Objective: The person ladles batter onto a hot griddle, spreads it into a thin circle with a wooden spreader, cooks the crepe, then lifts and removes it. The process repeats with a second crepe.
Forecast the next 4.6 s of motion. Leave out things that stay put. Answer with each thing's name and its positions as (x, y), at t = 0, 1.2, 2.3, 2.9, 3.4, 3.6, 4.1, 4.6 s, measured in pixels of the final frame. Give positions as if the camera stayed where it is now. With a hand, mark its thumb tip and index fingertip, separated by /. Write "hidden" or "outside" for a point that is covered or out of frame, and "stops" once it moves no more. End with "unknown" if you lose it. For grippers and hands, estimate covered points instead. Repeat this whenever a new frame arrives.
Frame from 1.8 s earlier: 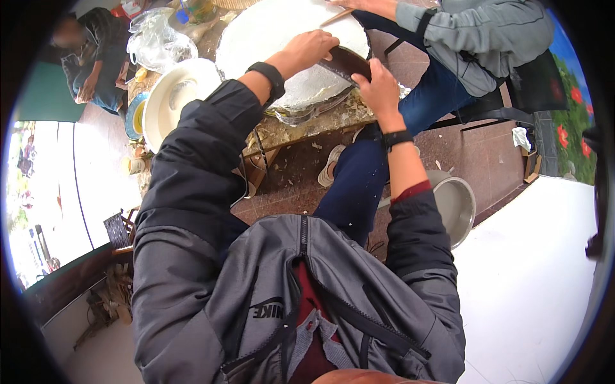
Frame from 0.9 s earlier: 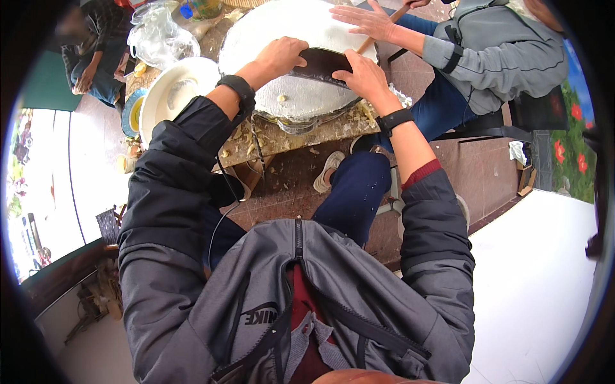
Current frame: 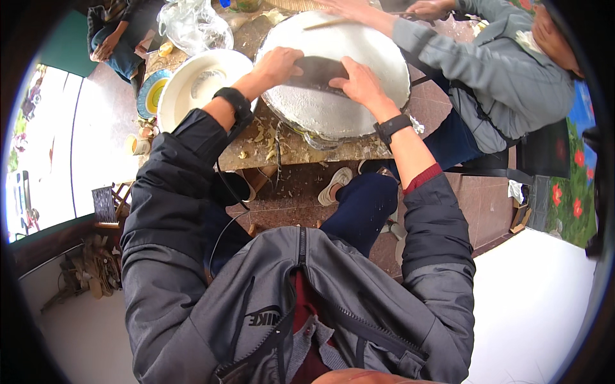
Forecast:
dark wooden spreader: (318, 74) (347, 16) (334, 127) (348, 118) (326, 115) (319, 129) (318, 70) (321, 119)
left hand: (298, 71)/(299, 60) (331, 14)/(329, 7) (311, 126)/(307, 122) (325, 109)/(325, 104) (306, 114)/(306, 104) (299, 128)/(298, 120) (300, 70)/(296, 65) (296, 116)/(297, 114)
right hand: (332, 82)/(344, 71) (358, 23)/(366, 16) (348, 135)/(358, 127) (356, 133)/(371, 128) (342, 128)/(354, 122) (337, 133)/(348, 126) (335, 79)/(341, 69) (347, 125)/(341, 115)

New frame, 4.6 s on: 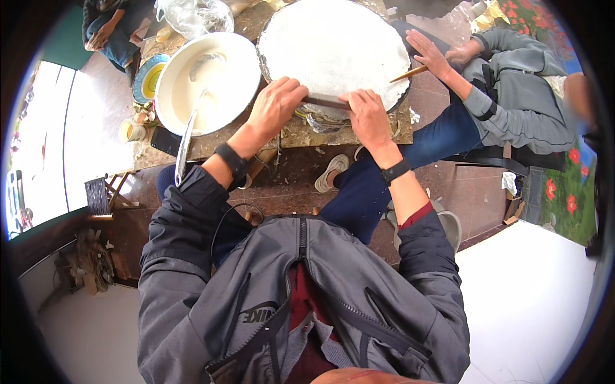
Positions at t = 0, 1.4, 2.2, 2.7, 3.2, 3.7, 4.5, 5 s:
dark wooden spreader: (325, 101) (330, 115) (319, 146) (447, 206) (430, 250) (424, 242) (433, 239) (439, 237)
left hand: (300, 97)/(301, 95) (304, 104)/(306, 102) (250, 147)/(246, 134) (207, 151)/(203, 140) (230, 161)/(231, 156) (172, 156)/(165, 150) (149, 175)/(137, 173) (155, 173)/(139, 170)
right hand: (350, 108)/(345, 98) (356, 121)/(352, 112) (332, 154)/(332, 147) (449, 213)/(448, 209) (434, 254)/(441, 256) (425, 244)/(432, 247) (435, 195)/(440, 190) (433, 184)/(436, 181)

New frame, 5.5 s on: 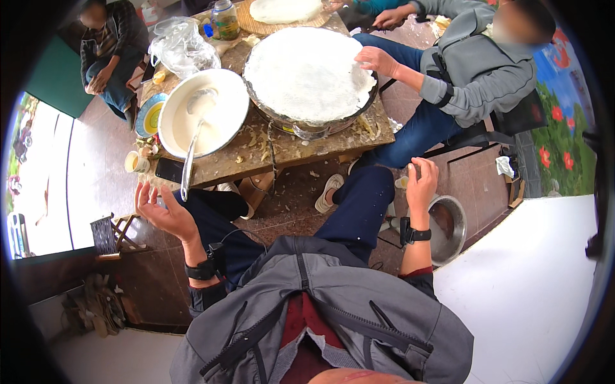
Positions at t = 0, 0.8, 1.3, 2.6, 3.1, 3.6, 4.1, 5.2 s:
dark wooden spreader: (443, 221) (443, 221) hidden (441, 219) (457, 221) (471, 231) (468, 254) (447, 264)
metal ladle: (195, 137) (196, 142) (193, 128) (183, 123) (207, 150) (203, 147) (170, 137) (158, 143)
left hand: (162, 184)/(146, 182) (196, 155)/(203, 160) (198, 166)/(192, 169) (184, 165)/(177, 164) (204, 171)/(203, 179) (188, 161)/(200, 163) (159, 148)/(171, 151) (135, 164)/(151, 166)
right hand: (412, 165)/(415, 161) (346, 161)/(345, 154) (437, 205)/(440, 200) (436, 226)/(452, 217) (455, 223)/(464, 223) (477, 231)/(472, 232) (473, 256)/(469, 256) (454, 263)/(460, 262)

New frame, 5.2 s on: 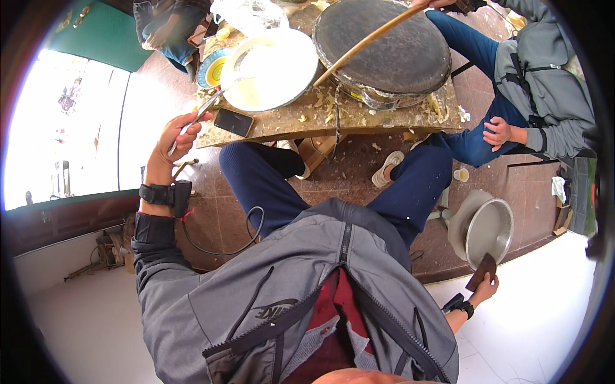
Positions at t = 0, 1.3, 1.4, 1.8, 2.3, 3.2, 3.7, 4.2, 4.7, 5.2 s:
dark wooden spreader: (482, 272) (517, 228) (522, 228) (483, 256) (510, 231) (431, 97) (429, 89) (429, 85) (434, 78) (433, 81)
metal ladle: (219, 94) (226, 91) (220, 86) (222, 92) (234, 69) (378, 50) (394, 54) (396, 53) (397, 48) (396, 39)
left hand: (193, 112)/(209, 116) (187, 118)/(207, 122) (184, 110)/(204, 114) (188, 114)/(205, 118) (190, 99)/(209, 101) (348, 53)/(353, 70) (361, 72)/(352, 78) (364, 75)/(356, 75) (370, 68)/(359, 70) (370, 58)/(362, 60)
right hand: (489, 273)/(495, 275) (524, 235)/(528, 235) (527, 236)/(528, 235) (488, 256)/(489, 260) (512, 237)/(512, 232) (435, 103)/(434, 104) (437, 93)/(431, 93) (436, 89)/(431, 89) (440, 84)/(434, 85) (443, 79)/(438, 80)

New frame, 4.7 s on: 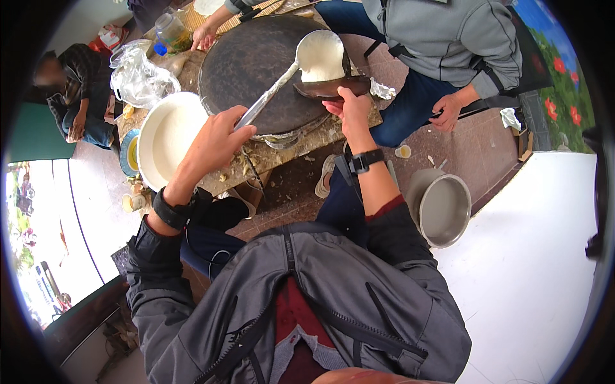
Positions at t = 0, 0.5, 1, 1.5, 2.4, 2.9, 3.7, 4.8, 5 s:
dark wooden spreader: (333, 87) (334, 91) (329, 76) (329, 65) (333, 61) (313, 42) (295, 36) (285, 33) (307, 22)
metal ladle: (274, 89) (271, 78) (267, 66) (260, 59) (241, 55) (230, 54) (213, 58) (194, 73) (192, 78)
left hand: (251, 128)/(243, 133) (249, 115)/(243, 118) (246, 105)/(243, 106) (241, 97)/(236, 102) (226, 93)/(222, 102) (216, 93)/(213, 102) (203, 97)/(203, 106) (183, 117)/(186, 124) (182, 123)/(185, 130)
right hand: (341, 92)/(336, 94) (343, 85)/(339, 87) (341, 74)/(337, 77) (343, 61)/(339, 66) (339, 50)/(337, 55) (328, 33)/(329, 37) (304, 29)/(305, 32) (288, 20)/(291, 21) (301, 10)/(307, 11)

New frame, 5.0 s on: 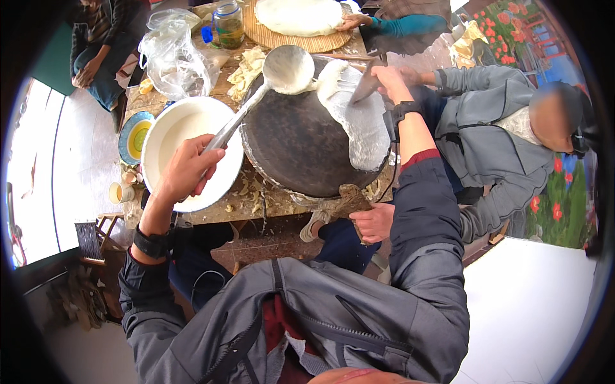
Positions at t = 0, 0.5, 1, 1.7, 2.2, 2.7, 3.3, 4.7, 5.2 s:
dark wooden spreader: (366, 83) (356, 70) (328, 56) (305, 54) (295, 72) (295, 92) (274, 67) (271, 120) (276, 142)
metal ladle: (250, 104) (232, 109) (224, 117) (220, 152) (222, 168) (221, 180) (222, 190) (164, 190) (174, 192)
left hand: (222, 152)/(222, 158) (206, 161)/(208, 166) (202, 162)/(206, 165) (187, 191)/(197, 194) (189, 204)/(200, 206) (188, 220)/(199, 222) (191, 235)/(201, 236) (149, 222)/(163, 222) (159, 207)/(178, 211)
right hand: (367, 69)/(369, 71) (354, 54)/(361, 53) (324, 58)/(331, 52) (308, 59)/(306, 50) (306, 74)/(303, 70) (292, 84)/(302, 80) (288, 69)/(282, 67) (290, 107)/(276, 104) (295, 124)/(285, 127)

